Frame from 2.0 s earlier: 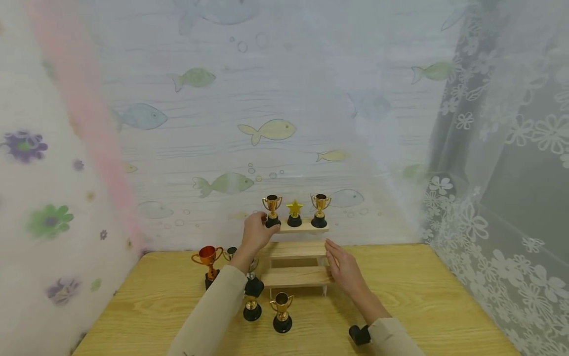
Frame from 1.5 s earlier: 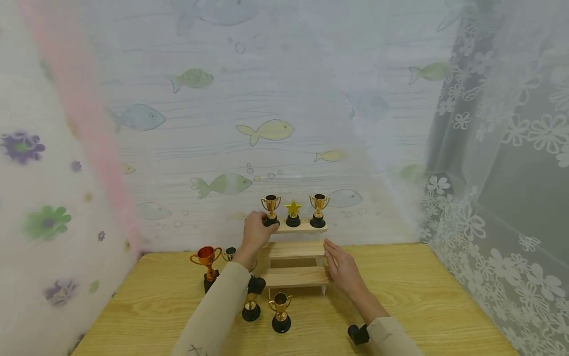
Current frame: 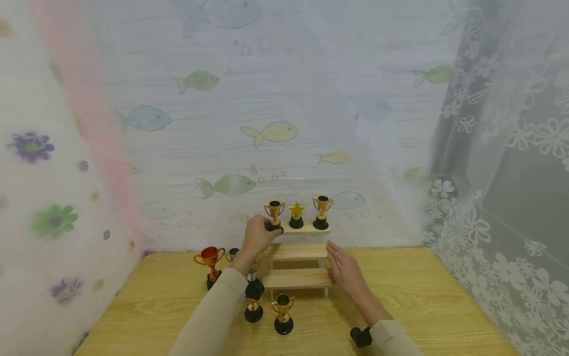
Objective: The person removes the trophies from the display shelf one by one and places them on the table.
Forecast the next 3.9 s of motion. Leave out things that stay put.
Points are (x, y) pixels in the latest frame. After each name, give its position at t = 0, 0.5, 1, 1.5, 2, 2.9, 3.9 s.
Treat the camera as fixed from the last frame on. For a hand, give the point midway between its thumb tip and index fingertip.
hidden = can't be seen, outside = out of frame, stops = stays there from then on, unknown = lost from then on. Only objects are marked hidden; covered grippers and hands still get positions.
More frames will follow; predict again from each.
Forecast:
small gold cup trophy: (275, 216) (275, 218) (275, 224) (273, 233) (269, 241) (261, 254) (253, 280)
left hand: (276, 229) (277, 232) (277, 238) (276, 247) (272, 255) (264, 269) (257, 293)

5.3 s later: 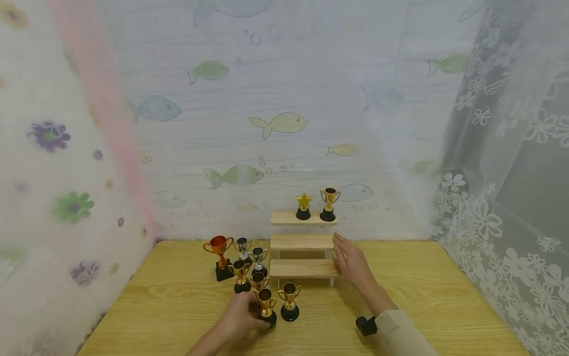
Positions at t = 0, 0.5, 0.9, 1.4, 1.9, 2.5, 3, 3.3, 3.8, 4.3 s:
left hand: (267, 319) (268, 326) (265, 324) (254, 304) (262, 275) (275, 238) (288, 215) (291, 209) (294, 210) (300, 212)

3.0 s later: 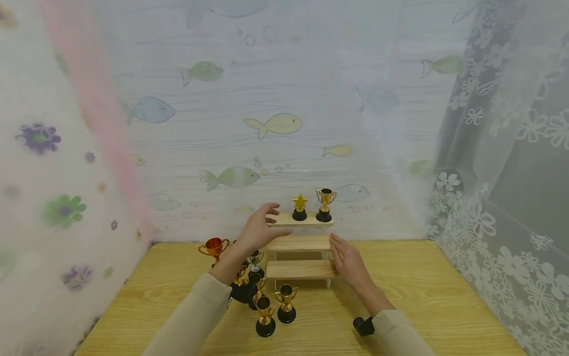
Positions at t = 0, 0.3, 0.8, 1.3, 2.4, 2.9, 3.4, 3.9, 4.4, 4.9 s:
gold star trophy: (300, 207) (300, 207) (300, 207) (299, 206) (300, 207) (302, 212) (304, 224) (312, 233) (321, 245) (335, 265)
left hand: (284, 216) (287, 210) (290, 211) (297, 213) (300, 217) (302, 222) (304, 231) (310, 240) (320, 255) (336, 276)

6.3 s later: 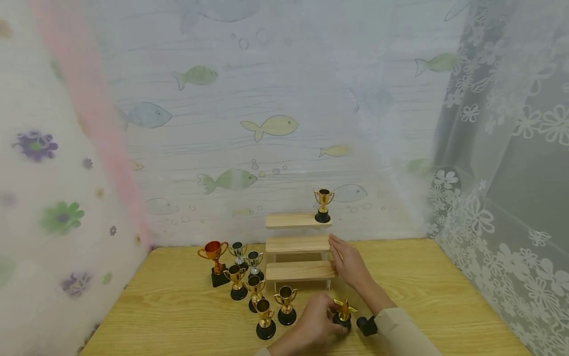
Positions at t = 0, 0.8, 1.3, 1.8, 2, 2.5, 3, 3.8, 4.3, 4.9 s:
left hand: (344, 326) (339, 330) (335, 314) (332, 289) (326, 272) (316, 235) (315, 212) (319, 211) stops

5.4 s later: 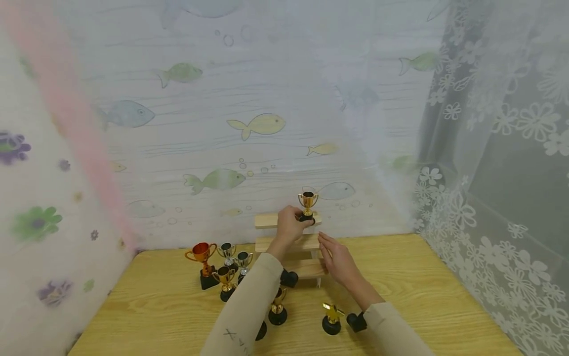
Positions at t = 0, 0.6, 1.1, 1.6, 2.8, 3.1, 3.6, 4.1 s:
small gold cup trophy: (308, 207) (306, 212) (304, 218) (304, 224) (306, 259) (309, 274) (313, 297) (310, 320)
left hand: (307, 219) (306, 224) (305, 231) (305, 237) (308, 272) (311, 288) (312, 309) (311, 334)

